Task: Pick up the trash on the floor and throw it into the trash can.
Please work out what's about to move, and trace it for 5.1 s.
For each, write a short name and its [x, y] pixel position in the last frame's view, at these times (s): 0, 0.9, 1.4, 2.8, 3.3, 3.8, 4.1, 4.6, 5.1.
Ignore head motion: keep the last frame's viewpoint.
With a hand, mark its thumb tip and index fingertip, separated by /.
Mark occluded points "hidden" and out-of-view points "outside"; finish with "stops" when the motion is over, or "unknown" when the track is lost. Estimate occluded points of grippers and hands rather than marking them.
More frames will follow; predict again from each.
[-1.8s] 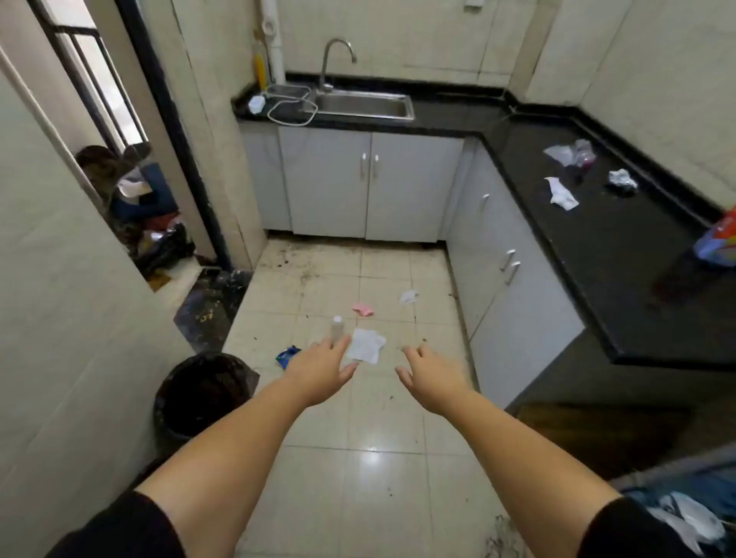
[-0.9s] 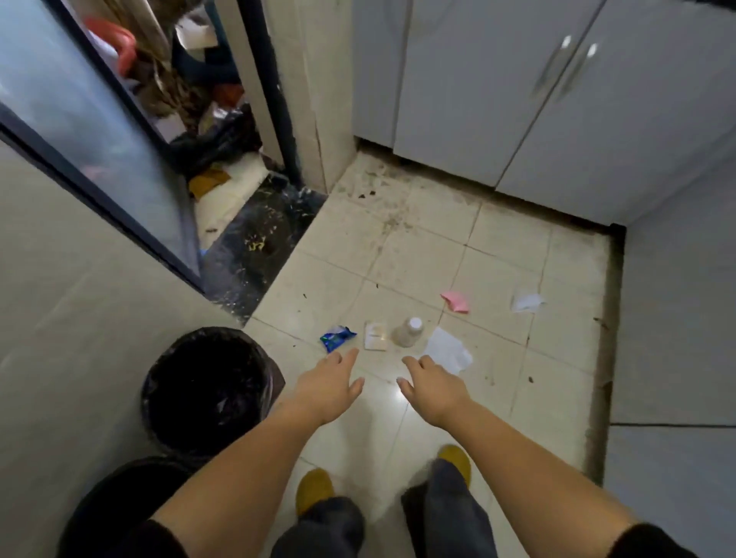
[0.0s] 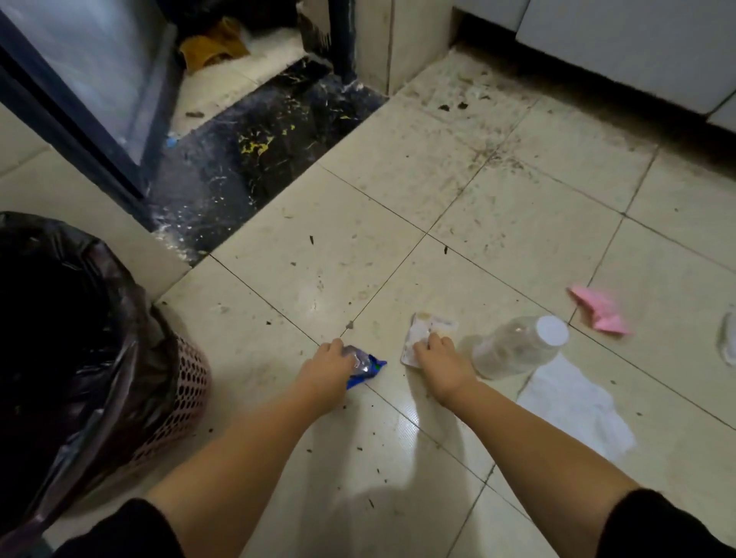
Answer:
blue snack wrapper: [362, 366] outside [47, 442] hidden hidden hidden hidden hidden hidden
small white packet: [425, 337] outside [128, 386] hidden hidden hidden hidden hidden hidden
clear bottle with white cap: [517, 347] hidden hidden [525, 367] [393, 300] hidden hidden outside outside
large white tissue: [575, 408] hidden hidden [557, 433] [451, 297] outside outside stops
left hand: [337, 376]/[346, 355] outside [45, 416]/[39, 372] [530, 361]/[526, 324] [386, 304]/[363, 243] outside unknown
right hand: [435, 369]/[421, 347] outside [86, 379]/[92, 351] [567, 422]/[563, 415] [477, 284]/[468, 275] outside/[1, 351] outside outside outside

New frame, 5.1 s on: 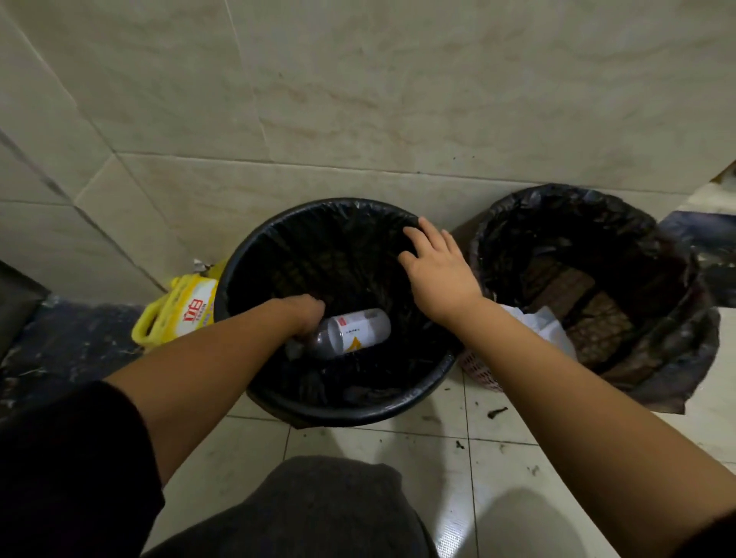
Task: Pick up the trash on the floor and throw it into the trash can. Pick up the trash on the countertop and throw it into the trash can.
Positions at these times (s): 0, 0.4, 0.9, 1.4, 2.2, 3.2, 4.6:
pink paper scrap: outside outside outside outside outside [552, 278] outside
small white tissue: outside outside outside outside outside [619, 290] hidden
left hand: [312, 337]/[315, 313] [444, 234]/[428, 234] outside outside outside [524, 278]/[521, 264] unknown
right hand: [417, 269]/[406, 252] [507, 234]/[500, 216] outside outside outside [616, 300]/[609, 284] unknown

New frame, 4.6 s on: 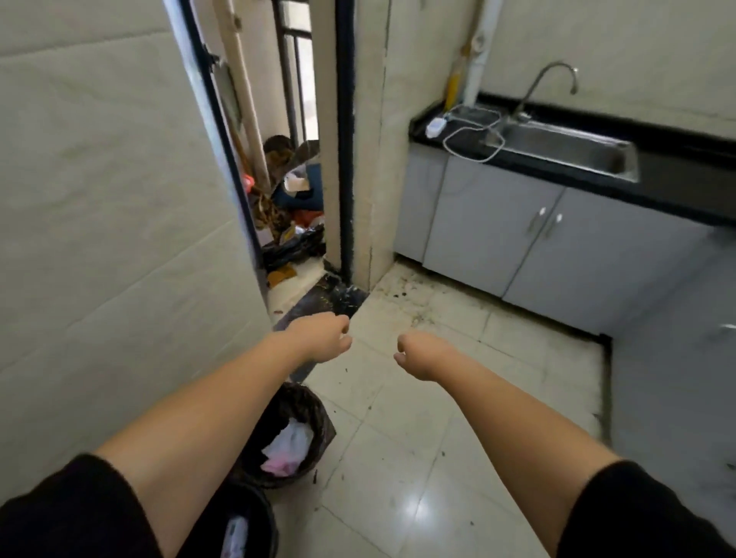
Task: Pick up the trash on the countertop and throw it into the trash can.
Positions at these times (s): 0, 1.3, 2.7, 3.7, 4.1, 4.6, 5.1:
folded white paper: hidden outside outside [281, 422] [285, 435] [291, 442] [291, 442]
red and blue bottle: hidden outside outside [362, 391] [328, 411] [308, 429] [225, 548]
left hand: [351, 335]/[341, 336] outside outside [271, 426]/[272, 415] [282, 437]/[277, 425] [274, 468]/[264, 456] outside
right hand: [397, 350]/[404, 348] outside outside [350, 366]/[344, 355] [320, 397]/[316, 384] [298, 396]/[297, 394] [220, 508]/[226, 496]

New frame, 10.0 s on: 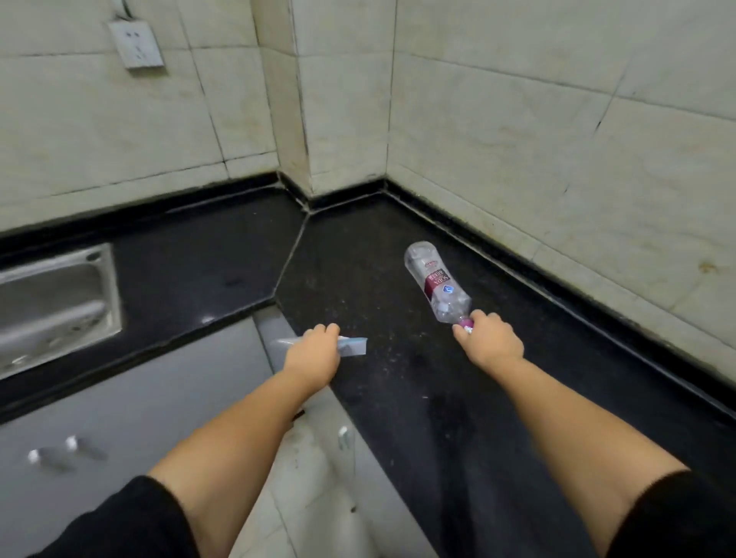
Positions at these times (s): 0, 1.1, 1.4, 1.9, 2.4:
clear bottle with pink cap: [438, 284] outside hidden hidden hidden
right hand: [457, 324]/[474, 322] outside unknown

